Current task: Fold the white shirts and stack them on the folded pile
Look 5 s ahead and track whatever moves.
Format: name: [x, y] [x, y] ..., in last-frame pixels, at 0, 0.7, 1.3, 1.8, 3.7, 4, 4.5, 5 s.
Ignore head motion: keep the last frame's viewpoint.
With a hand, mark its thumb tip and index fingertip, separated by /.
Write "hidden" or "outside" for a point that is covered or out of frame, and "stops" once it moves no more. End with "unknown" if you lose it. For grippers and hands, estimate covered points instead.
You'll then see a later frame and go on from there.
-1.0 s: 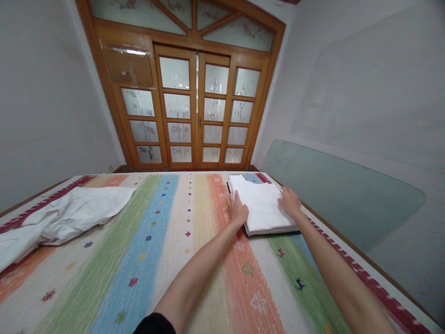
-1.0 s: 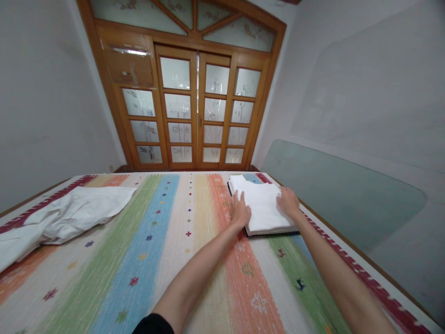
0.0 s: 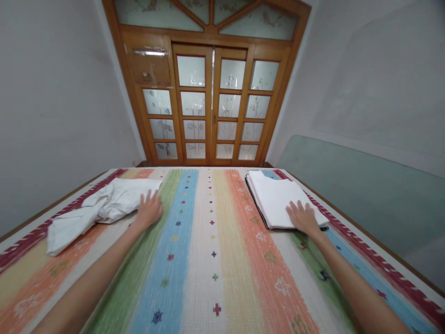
white collared button-up shirt: [104, 204] [135, 207] [180, 215] [185, 215] [195, 222] stops
left hand: [161, 206]/[162, 198] [155, 214]/[152, 213] [171, 235]/[171, 232] [152, 240]/[155, 228] unknown
right hand: [288, 211]/[288, 204] [239, 201]/[237, 193] [215, 215]/[212, 220] [234, 206]/[230, 211] [237, 197]/[241, 200] [226, 219]/[231, 219] [198, 244]/[193, 217] [172, 210]/[160, 199]

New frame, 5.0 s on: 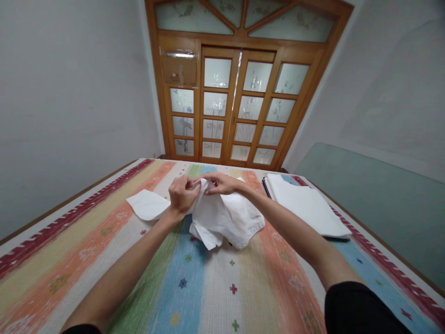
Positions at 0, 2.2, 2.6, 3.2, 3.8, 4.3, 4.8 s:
white collared button-up shirt: [219, 212] [214, 191] [215, 198] [223, 194] [229, 198] [225, 183] [227, 171]
left hand: [198, 181]/[193, 189] [182, 172]/[183, 169] [204, 173]/[208, 177] [197, 188]/[197, 192] [208, 202]/[209, 198] unknown
right hand: [205, 195]/[195, 185] [254, 178]/[257, 178] [223, 177]/[229, 181] [245, 160]/[242, 163] [256, 162]/[255, 166] [270, 151]/[272, 156] [284, 117]/[286, 121]

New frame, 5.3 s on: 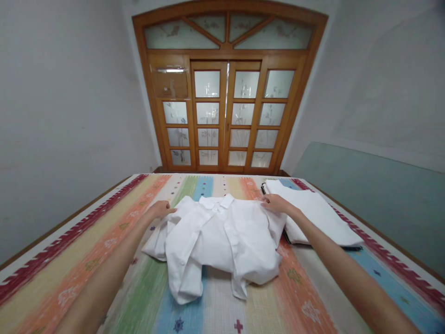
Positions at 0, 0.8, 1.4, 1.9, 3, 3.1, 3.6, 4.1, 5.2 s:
white collared button-up shirt: [217, 237] [209, 229] [207, 230] [205, 209] [206, 238] [207, 236] [206, 226] [208, 220] [208, 227]
left hand: [176, 210]/[169, 213] [135, 206]/[141, 203] [161, 263]/[166, 240] unknown
right hand: [262, 205]/[262, 204] [271, 189]/[269, 186] [260, 277]/[248, 246] [246, 210]/[241, 209] [274, 247]/[265, 242] [263, 227]/[259, 225] [243, 217]/[243, 218] [247, 211]/[245, 207] [287, 256]/[291, 249]

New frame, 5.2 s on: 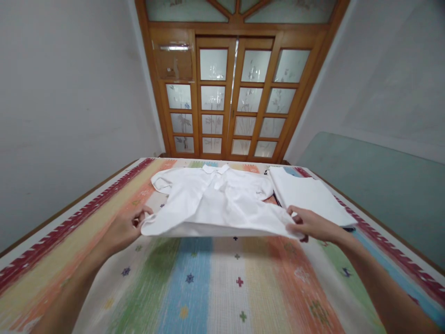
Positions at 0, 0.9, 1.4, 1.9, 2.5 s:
white collared button-up shirt: [216, 202] [213, 220] stops
left hand: [148, 222]/[150, 217] [186, 285]/[194, 263] [209, 238]/[194, 237] [212, 228]/[209, 237] [210, 199]/[209, 197]
right hand: [286, 229]/[290, 224] [221, 274]/[225, 265] [238, 250]/[242, 258] [226, 258]/[228, 263] [218, 301]/[218, 283]

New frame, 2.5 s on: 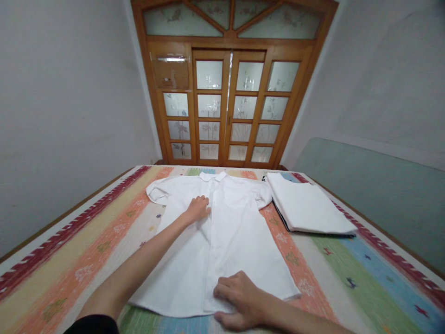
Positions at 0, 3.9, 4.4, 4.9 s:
left hand: [208, 208]/[207, 206] [214, 182]/[215, 181] [212, 174]/[211, 173] [213, 183]/[213, 178]

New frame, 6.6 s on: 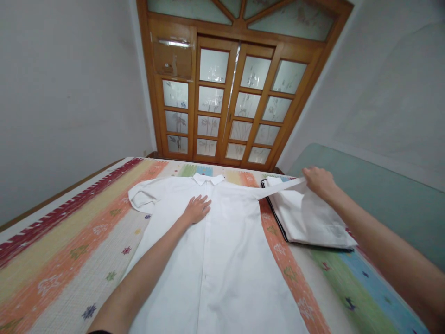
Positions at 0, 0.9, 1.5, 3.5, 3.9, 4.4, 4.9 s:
white collared button-up shirt: [207, 241] [208, 241] [208, 240] [214, 242] [213, 240] [213, 236] [214, 233]
left hand: [208, 209]/[212, 203] [209, 209]/[211, 202] [211, 211]/[212, 202] [138, 160]/[134, 160] [160, 182]/[161, 178] [209, 194]/[206, 188] [210, 190]/[210, 184]

